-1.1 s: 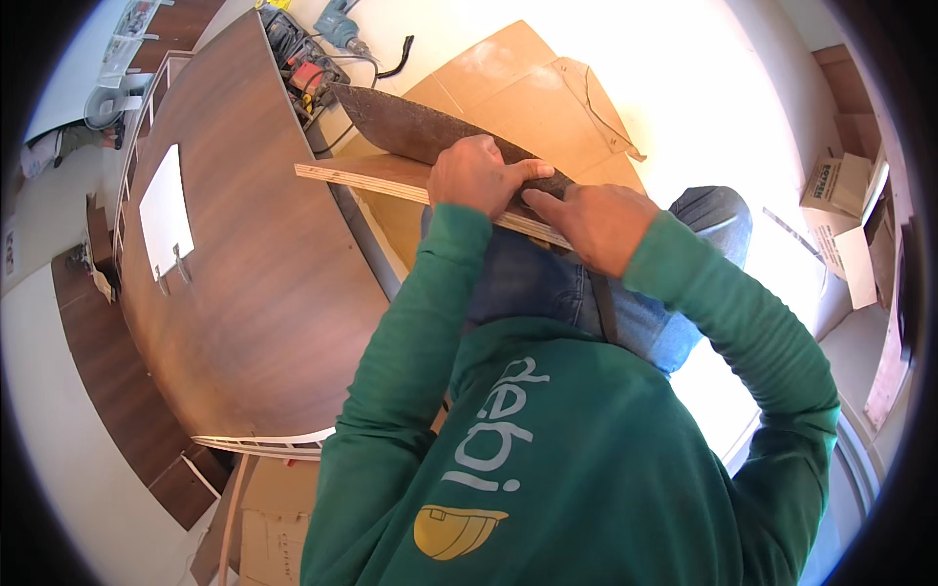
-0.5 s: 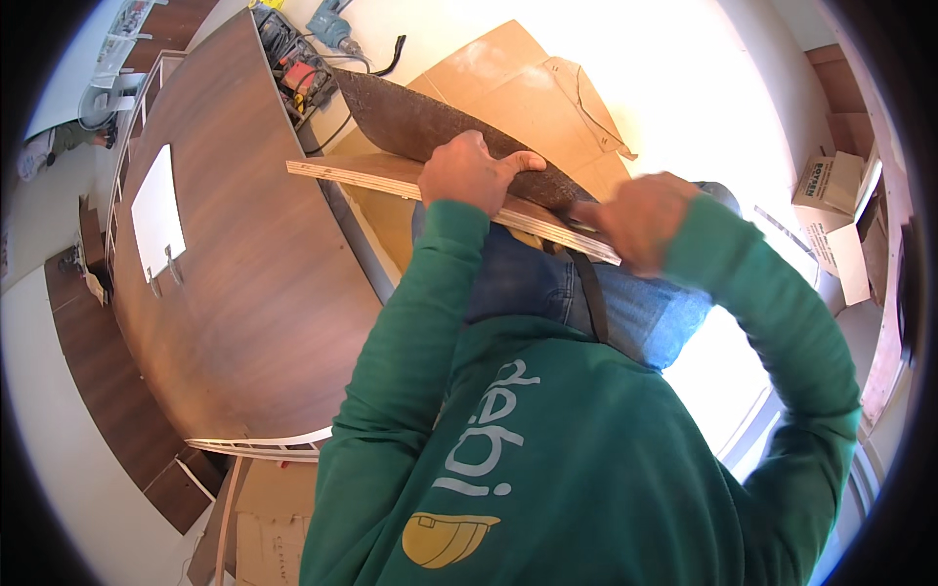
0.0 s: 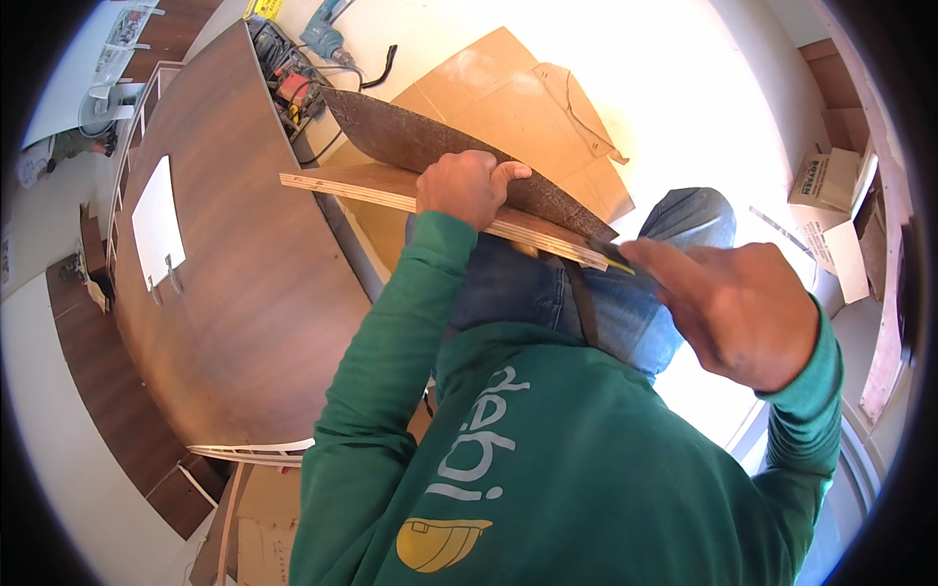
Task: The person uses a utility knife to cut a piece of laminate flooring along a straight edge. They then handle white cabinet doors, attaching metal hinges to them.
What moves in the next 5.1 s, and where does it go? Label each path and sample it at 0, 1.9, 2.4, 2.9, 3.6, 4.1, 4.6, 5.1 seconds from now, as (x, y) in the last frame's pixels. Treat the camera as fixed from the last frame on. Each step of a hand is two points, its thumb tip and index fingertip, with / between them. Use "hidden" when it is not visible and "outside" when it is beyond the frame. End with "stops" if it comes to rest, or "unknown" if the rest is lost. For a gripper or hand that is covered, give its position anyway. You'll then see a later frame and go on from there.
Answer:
utility knife: (621, 261) hidden (675, 271) (619, 243) (661, 268) (701, 276) (612, 241) (632, 259)
dark brown laminate sheet: (454, 146) (448, 153) (464, 154) (470, 155) (476, 155) (473, 160) stops
left hand: (526, 171)/(480, 192) (559, 199)/(506, 210) (566, 196)/(508, 211) (561, 194)/(506, 207) (559, 187)/(511, 203) (562, 188)/(514, 205) stops
right hand: (688, 296)/(652, 253) (584, 233)/(574, 230) (730, 296)/(701, 263) (644, 266)/(647, 250) (677, 291)/(696, 279) (712, 295)/(728, 287) (644, 261)/(647, 245) (664, 284)/(671, 267)

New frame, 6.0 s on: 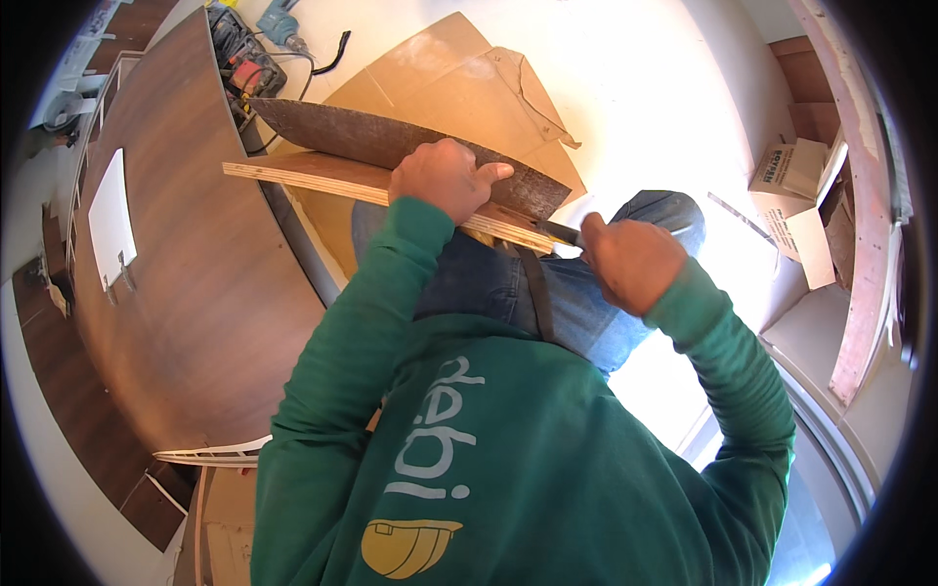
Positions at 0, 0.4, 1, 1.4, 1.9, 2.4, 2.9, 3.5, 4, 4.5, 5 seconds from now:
utility knife: (563, 233) (592, 243) (519, 209) (582, 236) (524, 215) (529, 214) (533, 214) (563, 226) (583, 235) (603, 239) (561, 230)
left hand: (509, 169)/(452, 194) (507, 169)/(454, 190) (510, 170)/(451, 193) (510, 166)/(452, 191) (485, 173)/(464, 184) (464, 165)/(475, 174) (468, 149)/(480, 169) (460, 105)/(477, 168) (472, 179)/(480, 179) (471, 199)/(485, 181) (474, 204)/(491, 187)
right hand: (602, 259)/(607, 243) (618, 263)/(625, 250) (542, 230)/(531, 208) (605, 250)/(593, 233) (543, 236)/(537, 211) (504, 210)/(498, 200) (594, 248)/(555, 202) (503, 208)/(465, 191) (633, 261)/(600, 230) (645, 275)/(620, 236) (597, 257)/(572, 220)

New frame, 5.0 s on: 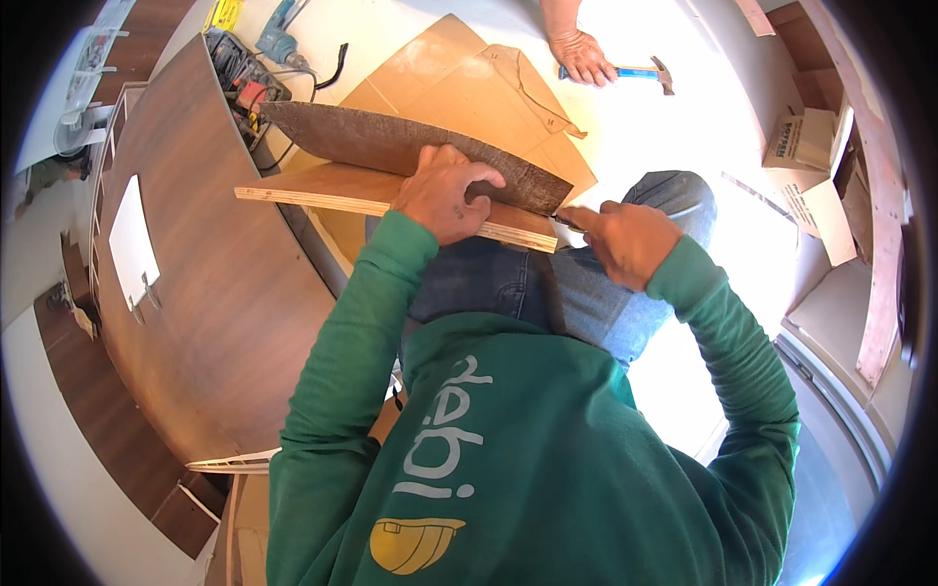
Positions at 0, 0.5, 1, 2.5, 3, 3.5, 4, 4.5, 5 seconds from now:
utility knife: (569, 223) (572, 226) (545, 211) (584, 223) (537, 209) (535, 208) (542, 206) (623, 221) (565, 208)
right hand: (607, 247)/(579, 212) (629, 250)/(587, 215) (604, 234)/(564, 208) (643, 253)/(596, 211) (577, 227)/(554, 200) (599, 232)/(554, 205) (599, 230)/(560, 198) (665, 243)/(628, 211) (543, 217)/(503, 185)

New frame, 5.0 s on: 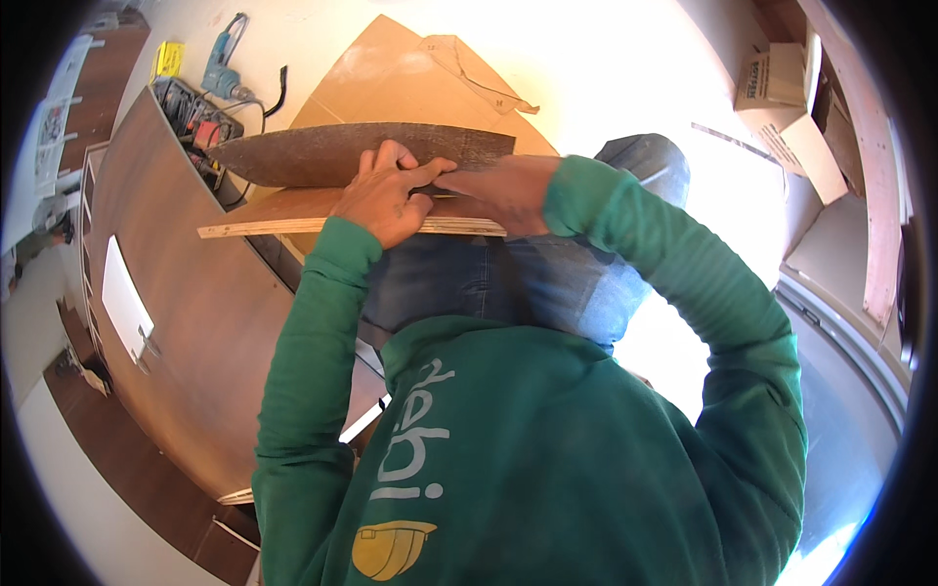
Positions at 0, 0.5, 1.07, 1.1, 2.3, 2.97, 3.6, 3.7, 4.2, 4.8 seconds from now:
utility knife: (515, 193) (459, 194) (508, 194) (496, 192) (584, 190) (589, 144) hidden hidden hidden hidden
dark brown laminate sheet: (363, 149) (366, 148) (366, 147) (365, 148) (365, 151) (344, 154) (348, 151) (355, 156) (355, 167) (361, 165)
left hand: (415, 204)/(442, 167) (415, 200)/(441, 166) (417, 205)/(442, 167) (417, 206)/(442, 167) (418, 206)/(443, 165) (440, 200)/(457, 164) (458, 192)/(472, 166) (451, 194)/(465, 167) (429, 203)/(448, 181) (417, 202)/(442, 175)
right hand: (494, 207)/(448, 182) (510, 202)/(460, 189) (563, 217)/(518, 182) (548, 216)/(505, 183) (627, 204)/(589, 186) (626, 195)/(603, 176) (521, 192)/(551, 202) (509, 194)/(542, 196) (490, 187)/(507, 183) (486, 181)/(500, 190)

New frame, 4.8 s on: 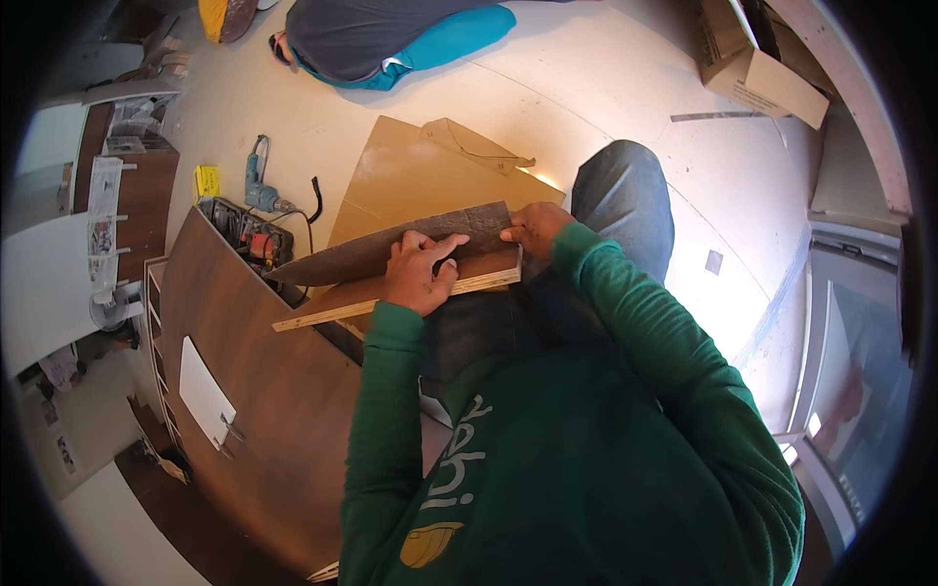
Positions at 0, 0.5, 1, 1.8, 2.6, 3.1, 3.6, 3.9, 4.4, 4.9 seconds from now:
utility knife: hidden hidden (508, 209) hidden (421, 337) (433, 267) (418, 279) (406, 266) (458, 266) (416, 261)
dark brown laminate sheet: (396, 248) (395, 250) (392, 264) (388, 255) (379, 273) (359, 259) (356, 257) (348, 251) (369, 247) (357, 239)
plywood board: (393, 294) (391, 295) (388, 290) (395, 302) (387, 316) (369, 312) (363, 313) (365, 304) (387, 302) (384, 298)
left hand: (447, 267)/(461, 241) (442, 262)/(447, 243) (416, 266)/(420, 260) (407, 289)/(413, 257) (392, 300)/(416, 271) (385, 285)/(401, 260) (383, 289)/(400, 254) (384, 279)/(400, 243) (383, 280)/(401, 243) (384, 268)/(403, 235)
right hand: (502, 236)/(517, 241) (499, 237)/(510, 239) (508, 236)/(527, 237) (529, 248)/(543, 241) (456, 364)/(436, 323) (456, 271)/(459, 260) (442, 284)/(446, 272) (423, 271)/(434, 267) (507, 275)/(468, 254) (447, 266)/(438, 263)

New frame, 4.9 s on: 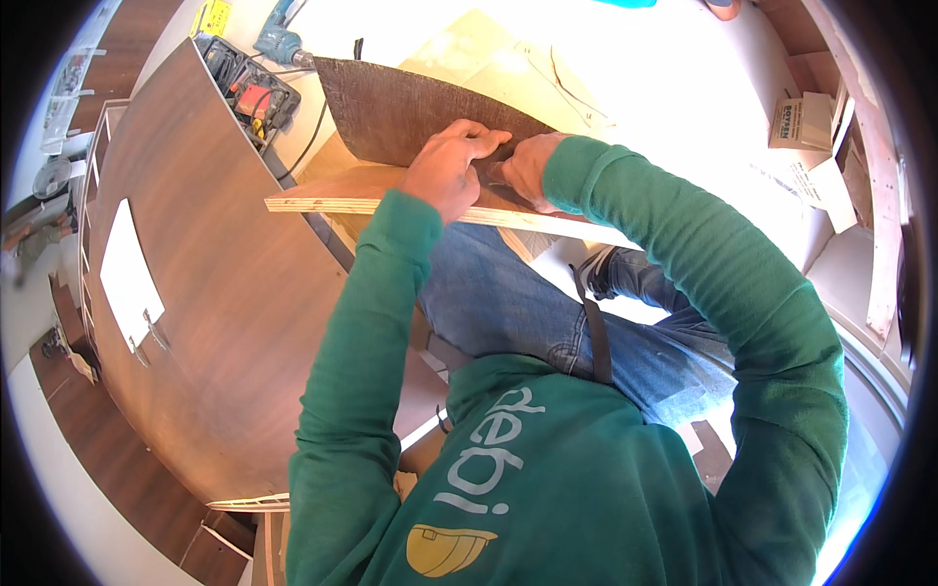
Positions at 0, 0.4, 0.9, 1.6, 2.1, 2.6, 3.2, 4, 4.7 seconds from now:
utility knife: (494, 173) (618, 211) (597, 204) (570, 195) (560, 182) hidden hidden (595, 215) (589, 212)
dark brown laminate sheet: (440, 117) (467, 125) (461, 126) (469, 123) (475, 119) (470, 107) (459, 95) (491, 124) (480, 153)
plywood board: (446, 202) (454, 207) (434, 217) (462, 210) (461, 206) (456, 201) (451, 197) (467, 211) (468, 216)
left hand: (459, 165)/(506, 137) (466, 175)/(506, 133) (452, 178)/(500, 148) (453, 179)/(499, 133) (483, 147)/(495, 126) (457, 90)/(492, 124) (479, 87)/(497, 117) (499, 190)/(510, 142) (512, 203)/(531, 191)
right hand: (537, 193)/(516, 185) (665, 233)/(626, 199) (505, 210)/(492, 185) (607, 207)/(585, 197) (610, 214)/(571, 176) (470, 181)/(449, 169) (486, 179)/(478, 174) (640, 242)/(618, 213) (617, 224)/(620, 223)

